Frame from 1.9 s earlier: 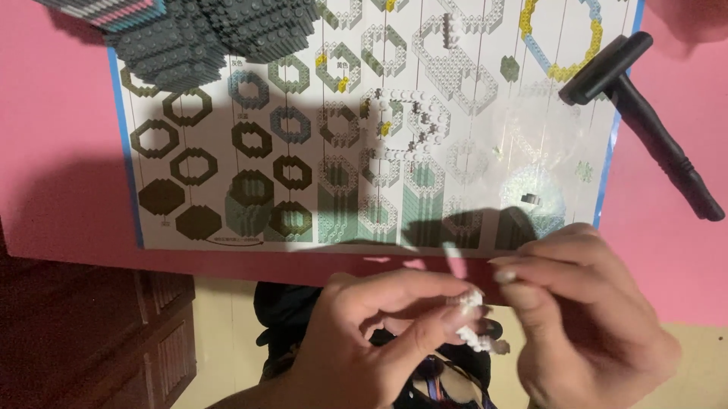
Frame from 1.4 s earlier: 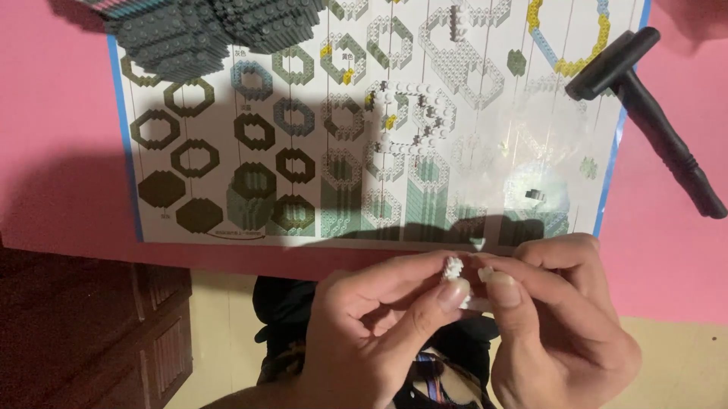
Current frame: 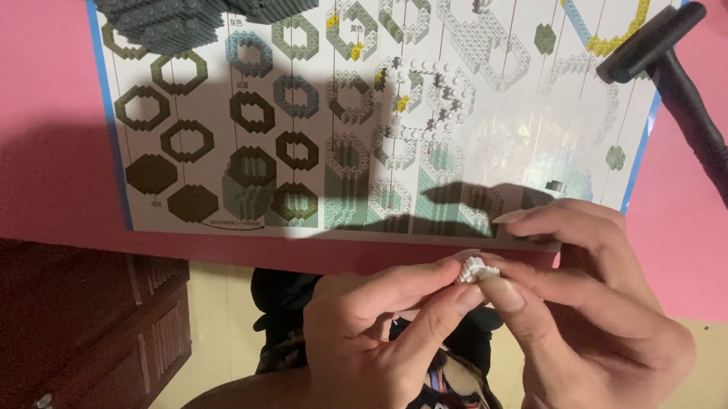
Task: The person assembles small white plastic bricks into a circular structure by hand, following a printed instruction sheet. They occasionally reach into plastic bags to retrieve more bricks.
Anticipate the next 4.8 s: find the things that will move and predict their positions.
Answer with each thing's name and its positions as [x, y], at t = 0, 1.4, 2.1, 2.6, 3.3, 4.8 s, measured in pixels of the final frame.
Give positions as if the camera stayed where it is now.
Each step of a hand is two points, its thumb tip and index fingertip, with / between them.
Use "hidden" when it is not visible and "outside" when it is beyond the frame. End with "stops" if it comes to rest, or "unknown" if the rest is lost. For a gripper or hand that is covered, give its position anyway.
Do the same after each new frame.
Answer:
curved white brick assembly: [472, 270] [477, 276] [482, 282] [488, 280] [515, 317] [483, 290]
left hand: [479, 291]/[464, 271] [484, 296]/[480, 256] [491, 302]/[481, 258] [481, 287]/[487, 261] [491, 320]/[489, 301] [471, 286]/[466, 293]
right hand: [486, 272]/[490, 260] [505, 270]/[494, 258] [511, 273]/[498, 270] [512, 280]/[502, 273] [514, 342]/[503, 290] [471, 304]/[491, 314]

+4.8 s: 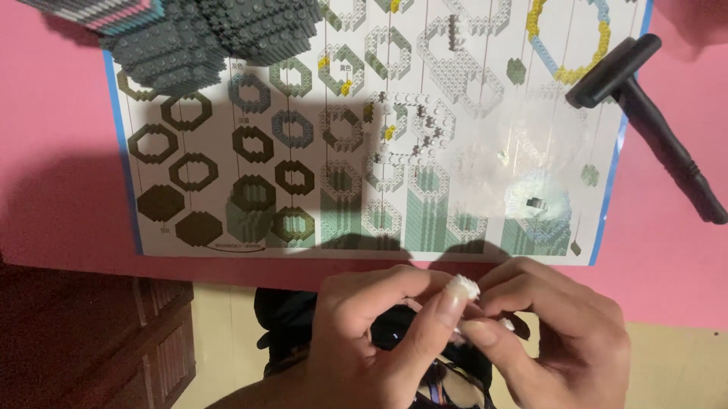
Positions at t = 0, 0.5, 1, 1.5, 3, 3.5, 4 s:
curved white brick assembly: [469, 301] [448, 315] [420, 285] [406, 259] [421, 283] [432, 284] [445, 274]
left hand: [455, 298]/[452, 305] [434, 285]/[438, 288] [417, 252]/[422, 238] [399, 230]/[400, 217] [401, 252]/[416, 251] [415, 257]/[441, 248] [430, 237]/[451, 240]
right hand: [458, 315]/[479, 324] [421, 363]/[461, 326] unknown

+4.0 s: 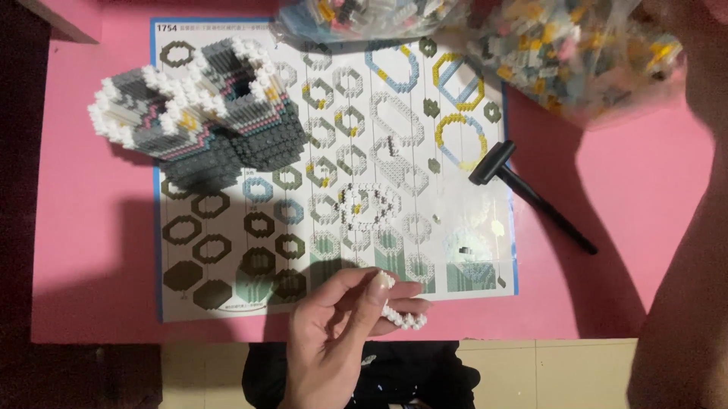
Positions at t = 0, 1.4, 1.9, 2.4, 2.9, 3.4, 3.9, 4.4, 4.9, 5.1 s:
curved white brick assembly: [396, 309] [401, 331] [397, 323] [399, 324] [401, 324] [399, 329] [402, 337] stops
small white brick: hidden [435, 316] [428, 301] [426, 296] [433, 300] [430, 310] [415, 312] [413, 316] [414, 320] [415, 322]
left hand: [381, 281]/[399, 285] [417, 285]/[421, 275] [409, 278]/[411, 260] [397, 303]/[398, 275] [413, 274]/[415, 259] [409, 286]/[417, 283] [397, 312]/[404, 308] [400, 316]/[405, 315] stops
right hand: [673, 3]/[671, 9] [444, 315]/[440, 308] [436, 311]/[429, 305] [432, 305]/[422, 301] [430, 310]/[422, 306] [429, 317]/[420, 314] [418, 319]/[410, 317] [417, 322]/[412, 326] [418, 326]/[416, 331] [419, 328]/[418, 331]

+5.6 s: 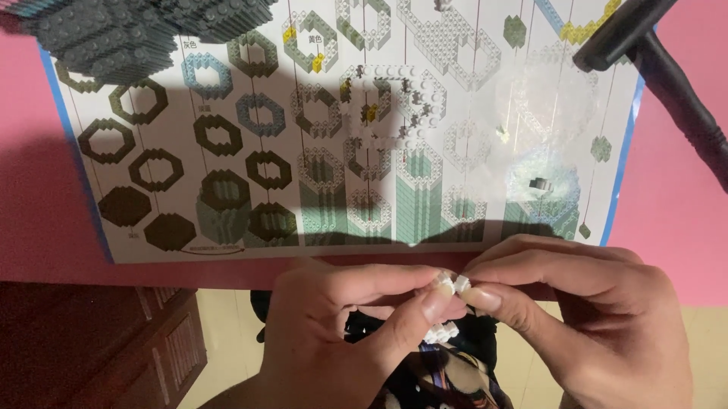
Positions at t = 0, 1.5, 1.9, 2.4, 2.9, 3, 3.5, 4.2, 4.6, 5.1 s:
curved white brick assembly: [441, 310] [448, 307] [452, 316] [456, 333] [454, 326] [454, 330] [454, 320] [458, 318] [427, 284] [411, 304]
small white brick: [462, 284] [476, 302] [477, 293] [487, 307] hidden hidden hidden hidden hidden hidden
left hand: [443, 288]/[448, 275] [446, 333]/[448, 339] [455, 321]/[466, 328] [467, 337]/[465, 340] [462, 328]/[428, 373] [464, 339]/[451, 359] [453, 336]/[459, 337] [457, 351]/[467, 333] [438, 301]/[448, 287] [409, 298]/[434, 272]
right hand: [467, 291]/[464, 292] [465, 320]/[456, 285] [465, 320]/[463, 292] [483, 341]/[467, 317] [472, 306]/[468, 313] [470, 318]/[463, 321] [464, 320]/[463, 295] [447, 369]/[443, 273] [452, 325]/[458, 298] [498, 323]/[468, 313]

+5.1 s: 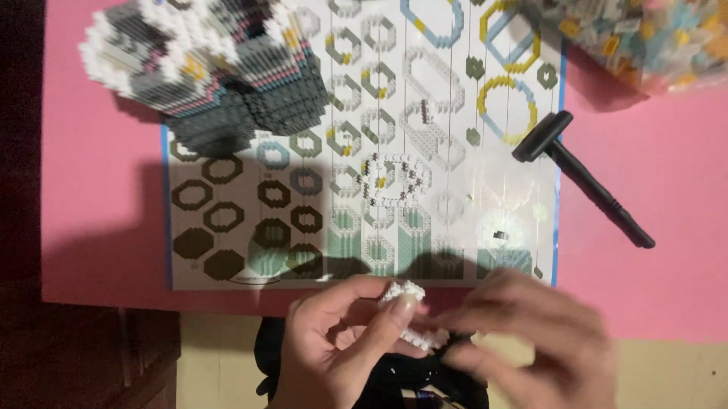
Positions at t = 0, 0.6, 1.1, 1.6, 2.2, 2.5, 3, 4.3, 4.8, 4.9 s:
curved white brick assembly: [409, 312] [359, 330] [382, 302] [425, 296] [425, 313] [422, 309] [419, 323] [418, 305] [423, 306] [424, 307]
small white brick: [427, 111] hidden hidden [520, 344] [490, 307] [478, 307] [453, 303] [466, 359] [471, 309] [461, 311]
left hand: [409, 304]/[425, 293] [344, 315]/[370, 321] [350, 283]/[379, 276] [441, 208]/[463, 217] [415, 280]/[433, 293] [410, 282]/[421, 285] [399, 290]/[404, 296] [405, 275]/[429, 301] [410, 287]/[407, 278] [410, 290]/[400, 279]
right hand: [466, 315]/[448, 316] [439, 102]/[448, 120] [490, 133]/[496, 138] [484, 311]/[485, 305] [484, 313]/[482, 298] [476, 313]/[473, 297] [465, 313]/[459, 299] [468, 344]/[462, 334] [475, 315]/[475, 306] [470, 316]/[470, 305]

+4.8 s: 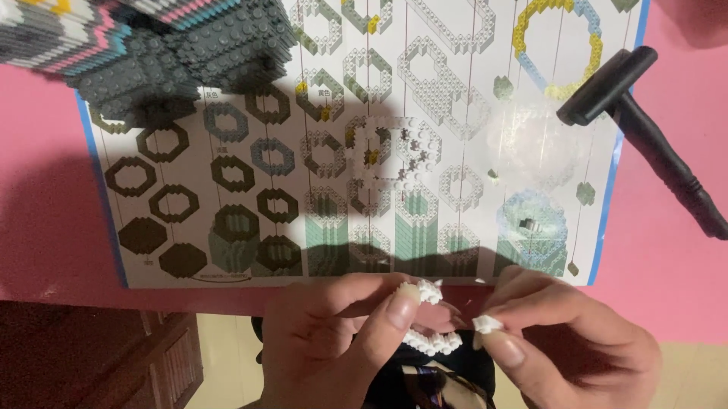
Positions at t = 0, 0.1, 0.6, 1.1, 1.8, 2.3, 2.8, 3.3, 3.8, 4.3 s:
curved white brick assembly: [425, 320] [427, 321] [428, 325] [428, 329] [429, 342] [433, 342] [433, 342] [430, 340] [428, 335] [419, 317]
small white brick: [487, 325] [473, 327] [478, 333] [459, 309] stops
left hand: [409, 297]/[406, 281] [409, 300]/[398, 282] [409, 298]/[412, 287] [417, 292]/[444, 309] [421, 304]/[451, 330] [424, 305]/[451, 323] [422, 306]/[450, 325] [419, 304]/[451, 335] [415, 305]/[443, 321] [446, 310]/[440, 335]
right hand: [492, 335]/[492, 323] [485, 336]/[486, 322] [485, 340]/[490, 335] [473, 315]/[469, 311] [475, 319]/[470, 324] [479, 320]/[476, 325] [479, 317]/[475, 326] [476, 318]/[475, 319] [471, 319]/[460, 317] [466, 318]/[457, 311]

